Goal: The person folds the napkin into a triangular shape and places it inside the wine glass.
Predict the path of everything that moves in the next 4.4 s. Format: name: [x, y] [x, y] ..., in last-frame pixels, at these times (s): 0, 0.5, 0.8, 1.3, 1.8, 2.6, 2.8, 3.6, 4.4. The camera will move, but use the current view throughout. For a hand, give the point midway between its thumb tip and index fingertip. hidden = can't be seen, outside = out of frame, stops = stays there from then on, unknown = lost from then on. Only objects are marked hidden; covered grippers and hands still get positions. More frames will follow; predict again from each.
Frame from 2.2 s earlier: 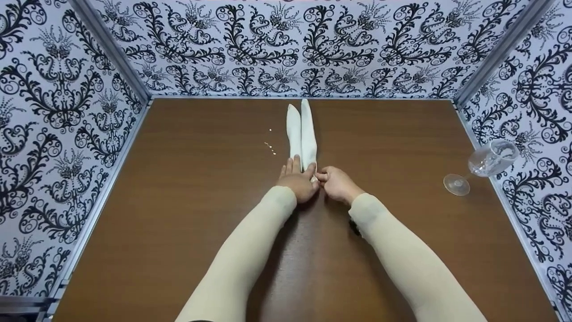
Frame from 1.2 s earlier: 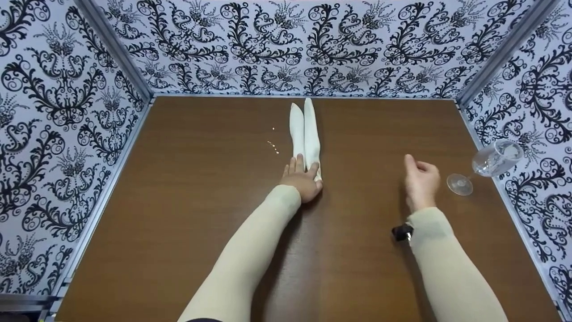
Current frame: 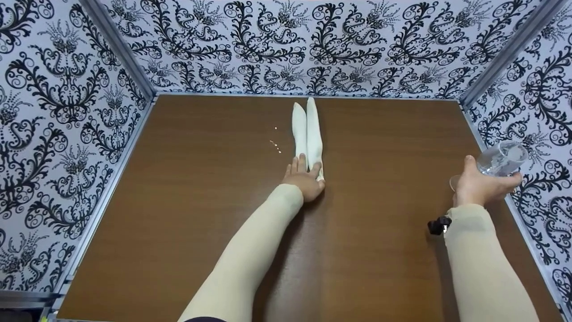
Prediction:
clear wine glass: [492, 164] [492, 164] [492, 164] [462, 153] [402, 138] [349, 137] [345, 138] stops
right hand: [495, 164] [493, 164] [493, 163] [464, 150] [404, 138] [351, 137] [347, 138] [345, 139] [349, 174]

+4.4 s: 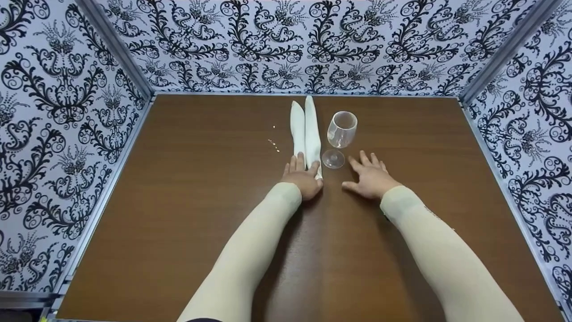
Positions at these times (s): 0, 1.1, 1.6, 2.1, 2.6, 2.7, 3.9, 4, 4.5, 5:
white cloth napkin: [307, 140] [306, 141] [301, 141] [297, 141] [291, 141] [290, 141] [291, 136] [292, 134] [292, 123] [290, 108]
left hand: [321, 173] [311, 170] [309, 163] [300, 164] [299, 161] [301, 157] [300, 135] [301, 133] [299, 121] [296, 106]

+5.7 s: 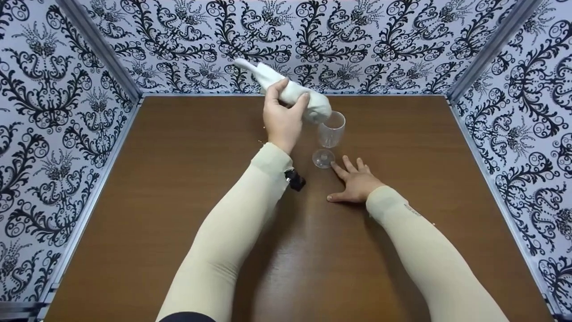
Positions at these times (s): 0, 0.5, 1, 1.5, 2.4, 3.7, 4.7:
white cloth napkin: [291, 92] [305, 92] [308, 92] [304, 90] [302, 91] [304, 91] [307, 92]
left hand: [300, 89] [314, 89] [319, 92] [323, 90] [335, 100] [337, 106] [339, 108]

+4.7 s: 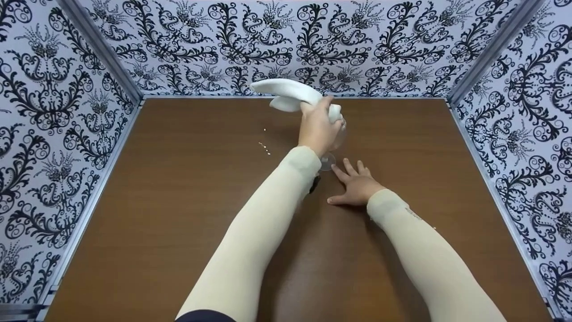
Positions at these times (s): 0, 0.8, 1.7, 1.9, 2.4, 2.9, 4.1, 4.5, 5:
white cloth napkin: [307, 95] [308, 94] [309, 95] [308, 97] [309, 95] [310, 101] [308, 103] [309, 100] [312, 105]

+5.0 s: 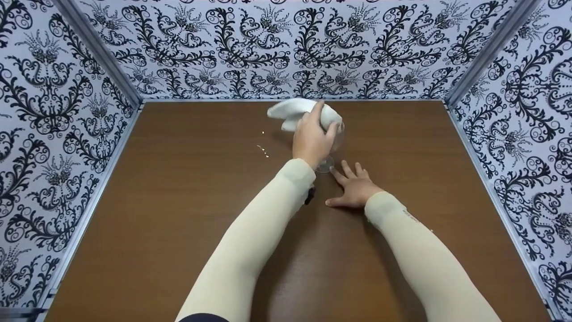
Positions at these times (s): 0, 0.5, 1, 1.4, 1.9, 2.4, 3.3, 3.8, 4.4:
white cloth napkin: [309, 108] [311, 107] [310, 112] [310, 110] [316, 113] stops
left hand: [332, 113] [335, 116] [332, 116] [331, 113] [309, 121] [304, 139] [303, 134] [310, 129] [306, 135]

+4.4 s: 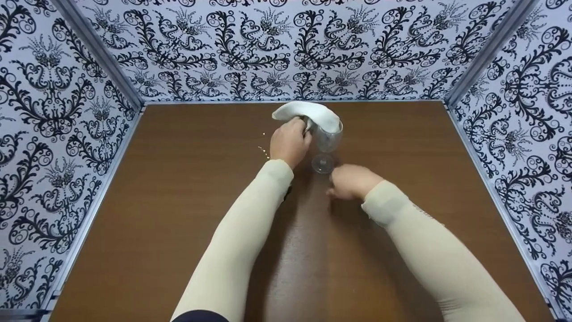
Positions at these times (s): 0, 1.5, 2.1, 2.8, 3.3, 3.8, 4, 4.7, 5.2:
white cloth napkin: [317, 114] [317, 113] [334, 122] [338, 125] [334, 128] stops
left hand: [307, 136] [307, 135] [305, 137] [305, 137] [304, 139] [304, 142] [305, 144] [305, 148] [304, 151]
right hand: [332, 190] [311, 106] [344, 89] [374, 112] [373, 128] [367, 139] [365, 146] [359, 153] [359, 159]

